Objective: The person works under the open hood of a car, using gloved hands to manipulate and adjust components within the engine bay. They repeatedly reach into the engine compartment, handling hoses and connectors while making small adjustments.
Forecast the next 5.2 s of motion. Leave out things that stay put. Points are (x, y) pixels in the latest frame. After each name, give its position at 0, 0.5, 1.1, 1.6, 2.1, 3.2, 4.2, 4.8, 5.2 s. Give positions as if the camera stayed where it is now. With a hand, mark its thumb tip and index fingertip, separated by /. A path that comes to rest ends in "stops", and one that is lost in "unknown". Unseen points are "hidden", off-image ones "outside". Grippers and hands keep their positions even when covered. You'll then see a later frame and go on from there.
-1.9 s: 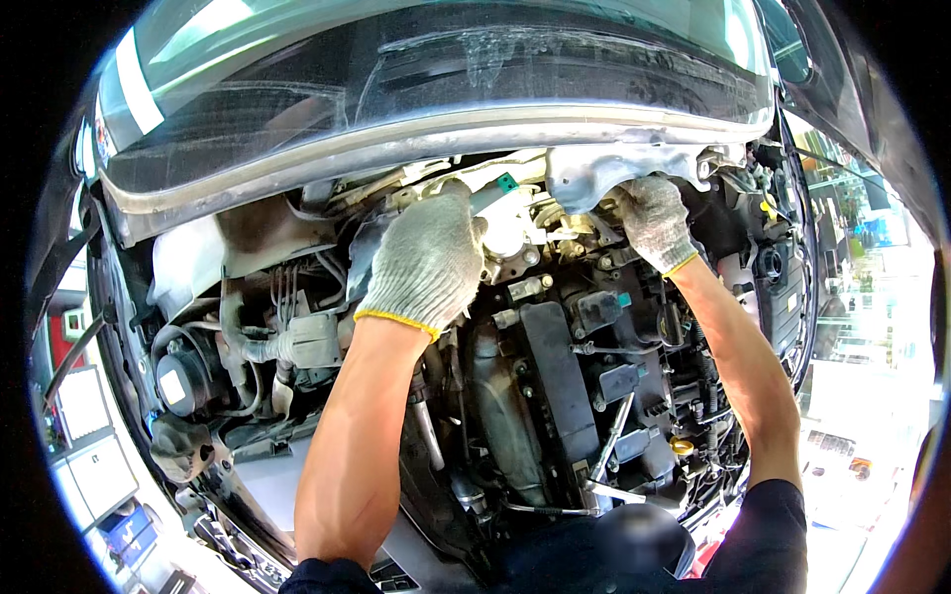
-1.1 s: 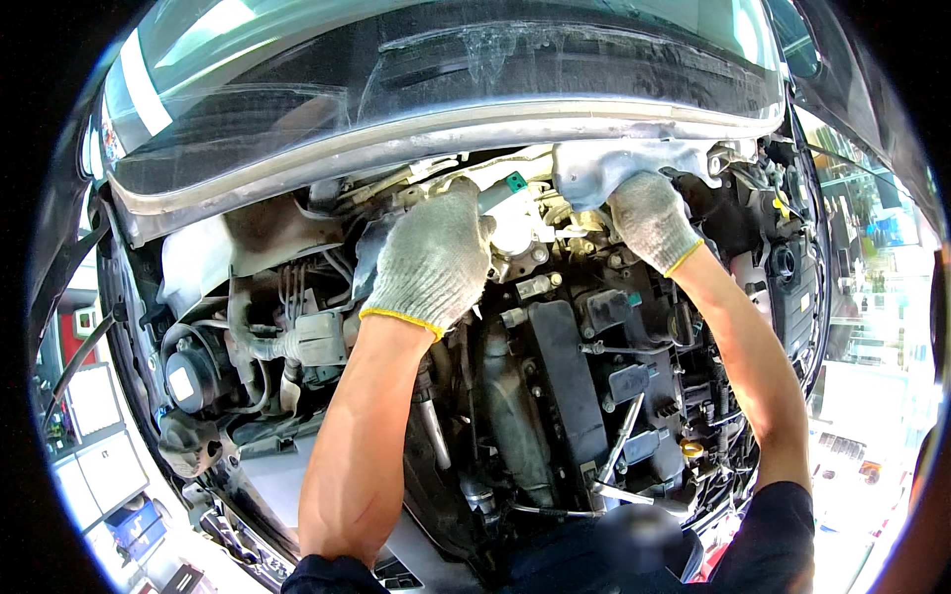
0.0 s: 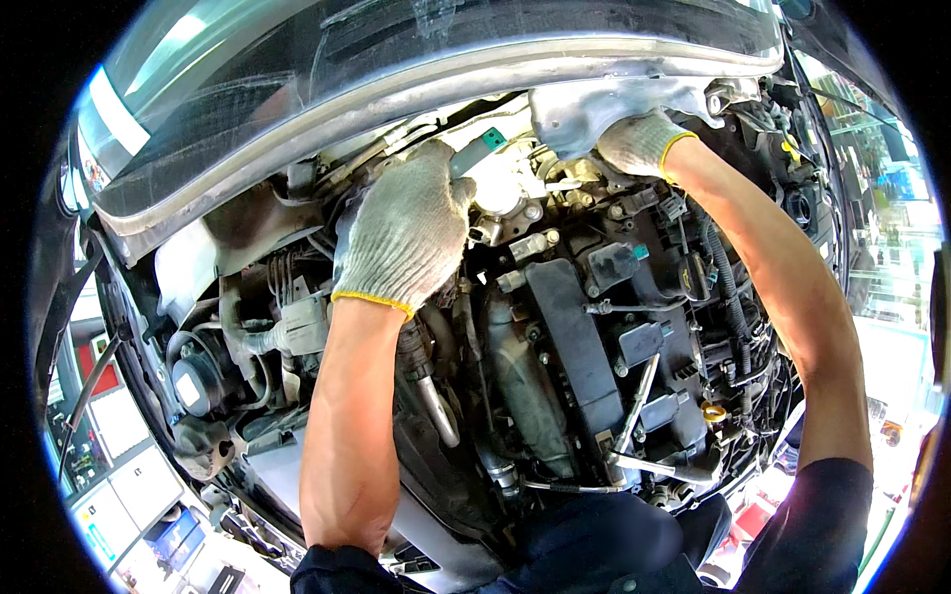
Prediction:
green-tipped slim work light: (475, 151) (477, 151) (485, 150) (490, 148) (484, 153) (492, 150) (493, 150) (506, 158) (510, 155)
left hand: (466, 183)/(438, 175) (463, 184)/(440, 175) (473, 184)/(452, 172) (476, 182)/(453, 174) (472, 185)/(446, 180) (476, 179)/(453, 168) (478, 185)/(457, 172) (486, 185)/(469, 176) (494, 182)/(468, 167)
right hand: (583, 126)/(573, 121) (614, 143)/(605, 140) (573, 157)/(572, 146) (571, 136)/(565, 115) (563, 137)/(563, 128) (597, 136)/(615, 132) (602, 133)/(607, 141) (593, 137)/(600, 146) (596, 137)/(594, 134)

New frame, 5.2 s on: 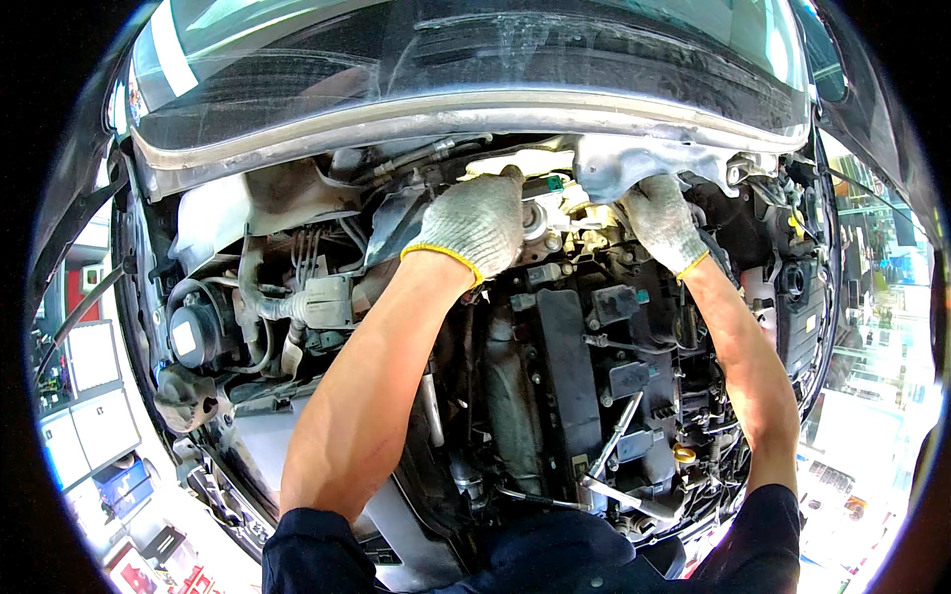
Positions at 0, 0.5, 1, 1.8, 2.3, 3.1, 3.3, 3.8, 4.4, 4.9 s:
right hand: (620, 186)/(618, 183) (622, 197)/(625, 183) (638, 189)/(621, 186) (615, 221)/(615, 214) (638, 220)/(638, 213) (632, 193)/(640, 176) (632, 182)/(645, 177) (634, 192)/(637, 187) (628, 206)/(620, 197) (596, 203)/(601, 205)

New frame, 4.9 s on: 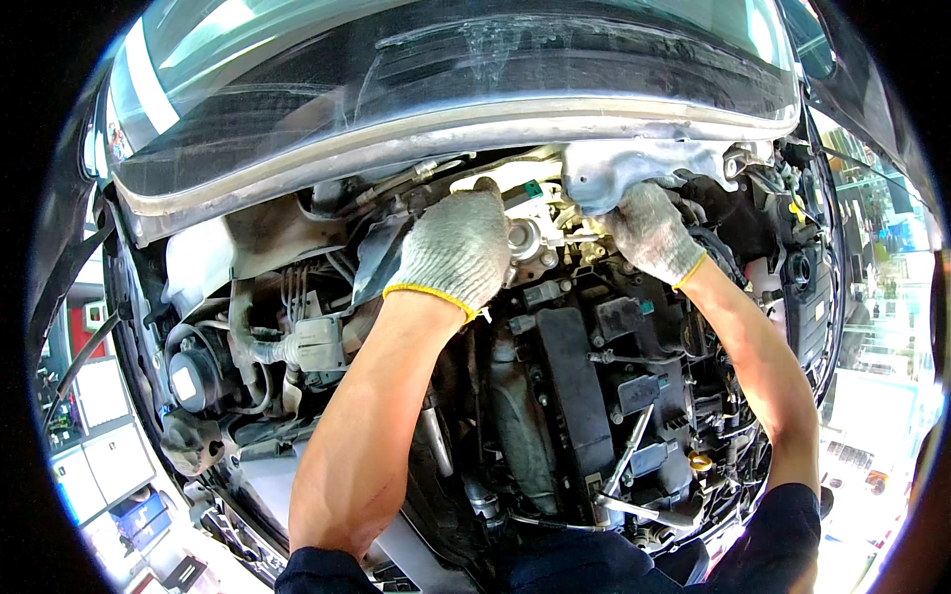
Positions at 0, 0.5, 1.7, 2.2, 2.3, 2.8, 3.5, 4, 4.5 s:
right hand: (594, 210)/(599, 211) (608, 194)/(603, 175) (615, 190)/(624, 190) (620, 199)/(613, 174) (609, 199)/(600, 174) (617, 195)/(597, 171) (594, 203)/(582, 175) (612, 176)/(612, 152) (598, 199)/(600, 171)

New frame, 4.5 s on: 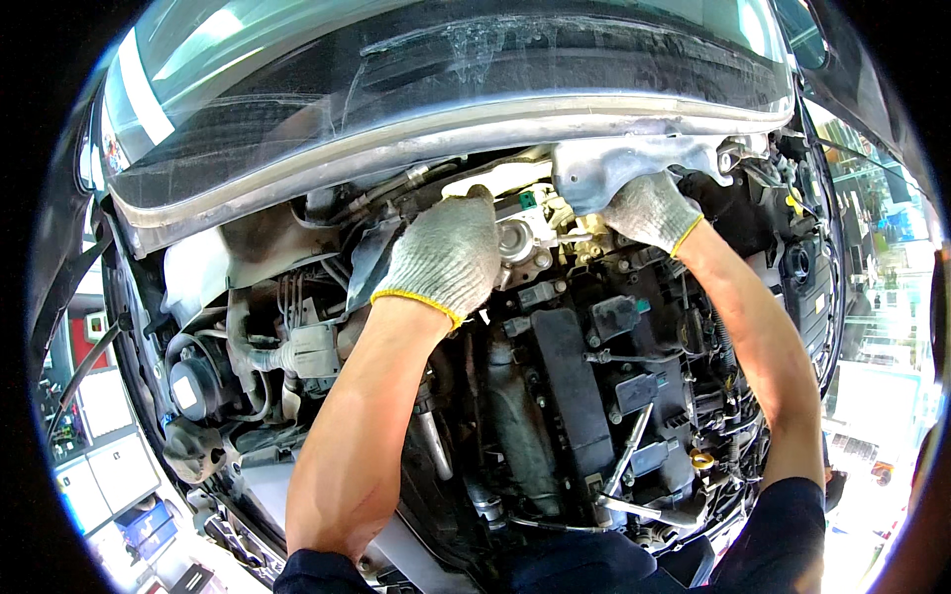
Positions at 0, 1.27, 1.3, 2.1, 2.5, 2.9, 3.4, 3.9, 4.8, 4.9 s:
right hand: (590, 198)/(591, 170) (632, 186)/(624, 168) (632, 185)/(627, 171) (600, 229)/(609, 225) (593, 231)/(598, 223) (628, 191)/(618, 174) (626, 183)/(614, 171) (589, 197)/(596, 193) (593, 186)/(599, 170) (609, 184)/(609, 165)

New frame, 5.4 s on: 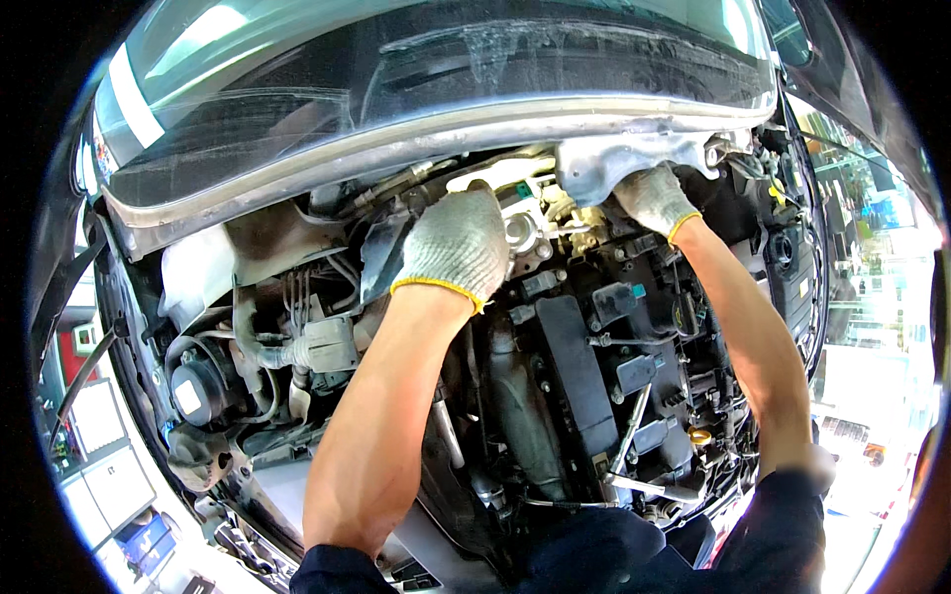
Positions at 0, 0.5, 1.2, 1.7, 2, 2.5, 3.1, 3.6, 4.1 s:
green-tipped slim work light: (511, 193) (509, 196) (503, 197) (503, 198) (508, 191) (525, 188) (628, 282) (587, 265) (595, 255)
small silver wrench: hidden hidden hidden hidden hidden (609, 251) (605, 219) (486, 197) (484, 188)
left hand: (489, 222)/(474, 217) (482, 221)/(470, 214) (486, 224)/(466, 215) (486, 223)/(465, 216) (490, 221)/(469, 215) (530, 224)/(511, 240) (592, 294)/(587, 273) (461, 205)/(452, 190) (470, 195)/(458, 187)
right hand: (615, 191)/(612, 179) (598, 211)/(600, 209) (591, 188)/(585, 167) (591, 182)/(585, 166) (609, 192)/(608, 195) (656, 279)/(655, 261) (639, 292)/(618, 283) (575, 262)/(586, 251) (584, 252)/(600, 250)

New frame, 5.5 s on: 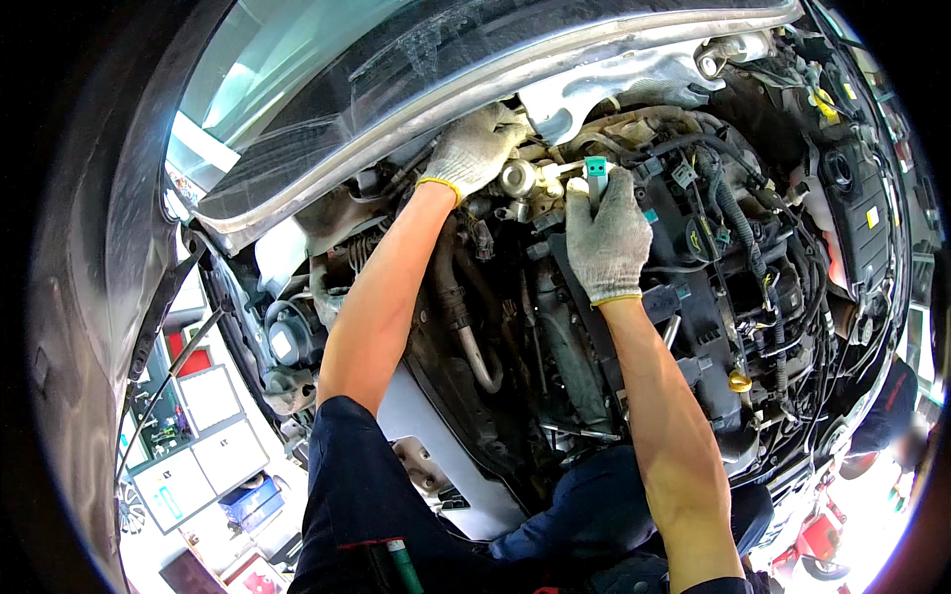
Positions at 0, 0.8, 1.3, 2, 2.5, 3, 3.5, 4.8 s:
left hand: (520, 129)/(511, 129) (547, 126)/(532, 117) (545, 126)/(528, 120) (563, 122)/(546, 111) (520, 126)/(497, 141) (529, 123)/(506, 141) (540, 127)/(505, 146) (480, 156)/(473, 156)

